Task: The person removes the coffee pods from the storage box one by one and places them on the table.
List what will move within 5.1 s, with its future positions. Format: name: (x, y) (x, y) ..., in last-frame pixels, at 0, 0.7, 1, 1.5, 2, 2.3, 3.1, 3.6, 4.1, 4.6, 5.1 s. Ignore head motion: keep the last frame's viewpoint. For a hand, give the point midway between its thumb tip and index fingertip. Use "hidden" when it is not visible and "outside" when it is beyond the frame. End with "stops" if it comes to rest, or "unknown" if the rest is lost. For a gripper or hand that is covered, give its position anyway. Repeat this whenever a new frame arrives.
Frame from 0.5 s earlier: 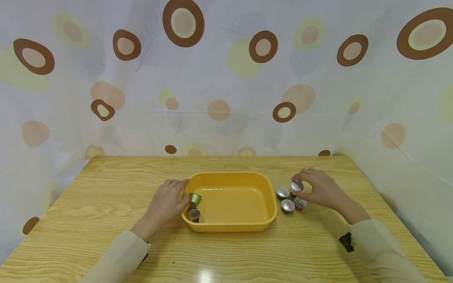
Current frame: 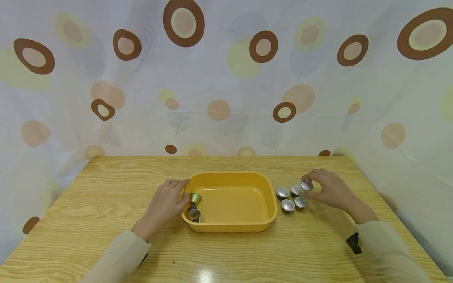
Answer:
right hand: (305, 185) (312, 187) (311, 190) (311, 190) (309, 186) (305, 183) (284, 185) (268, 187) (250, 195) (236, 202) (224, 206)

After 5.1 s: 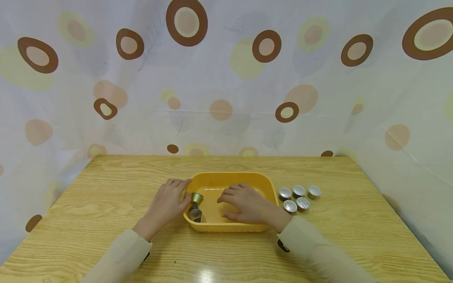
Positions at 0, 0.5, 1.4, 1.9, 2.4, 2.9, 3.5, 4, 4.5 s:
right hand: (226, 206) (216, 208) (210, 212) (209, 214) (209, 215) (209, 215) (208, 215) (209, 213) (209, 210)

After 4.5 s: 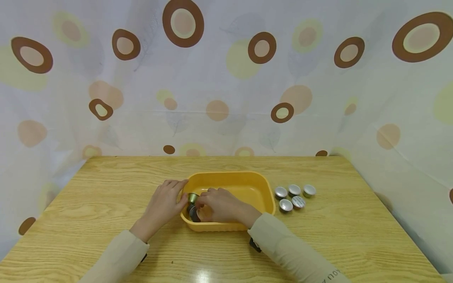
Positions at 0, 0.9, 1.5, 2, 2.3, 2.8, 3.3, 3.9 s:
dark coffee pod with silver lid: (197, 215) (209, 211) (221, 207) (232, 201) (239, 197) (249, 190) (263, 182) (280, 183)
right hand: (206, 210) (214, 211) (223, 207) (234, 203) (241, 199) (251, 190) (264, 183) (281, 183)

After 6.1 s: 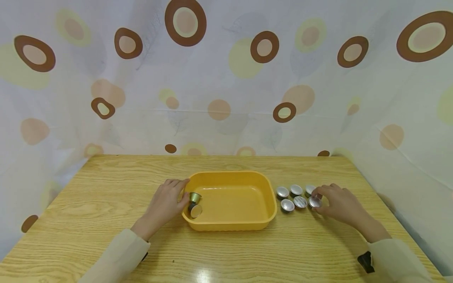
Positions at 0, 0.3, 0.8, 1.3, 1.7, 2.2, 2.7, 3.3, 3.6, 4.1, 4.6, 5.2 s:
right hand: (315, 201) (314, 202) (315, 202) (315, 198) (306, 193) (289, 188) (271, 187) (249, 192) (239, 195) (226, 199) (215, 202) (206, 204)

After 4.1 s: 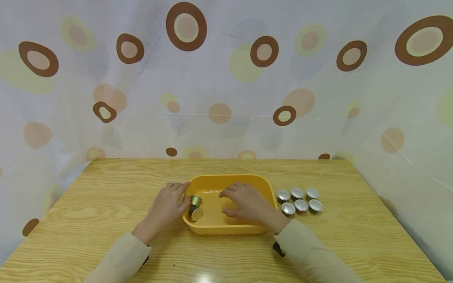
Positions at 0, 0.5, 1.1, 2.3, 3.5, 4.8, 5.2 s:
dark coffee pod with silver lid: (196, 213) (196, 213) (196, 213) (194, 210) (196, 209) (211, 203) (223, 202)
right hand: (226, 202) (216, 205) (207, 207) (202, 211) (204, 210) (215, 201) (226, 200)

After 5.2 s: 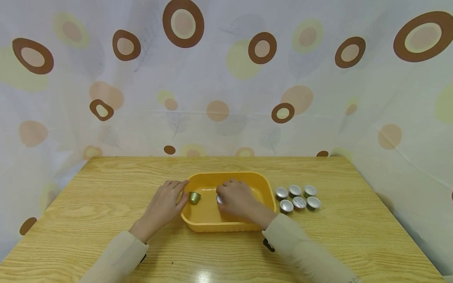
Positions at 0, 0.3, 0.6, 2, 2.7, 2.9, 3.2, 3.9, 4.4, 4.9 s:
dark coffee pod with silver lid: (221, 200) (229, 199) (234, 197) (267, 187) (285, 193) (287, 196) (288, 203) (288, 211) (288, 216) (289, 219)
right hand: (224, 198) (232, 197) (238, 197) (266, 186) (283, 192) (285, 195) (286, 202) (286, 209) (286, 213) (287, 217)

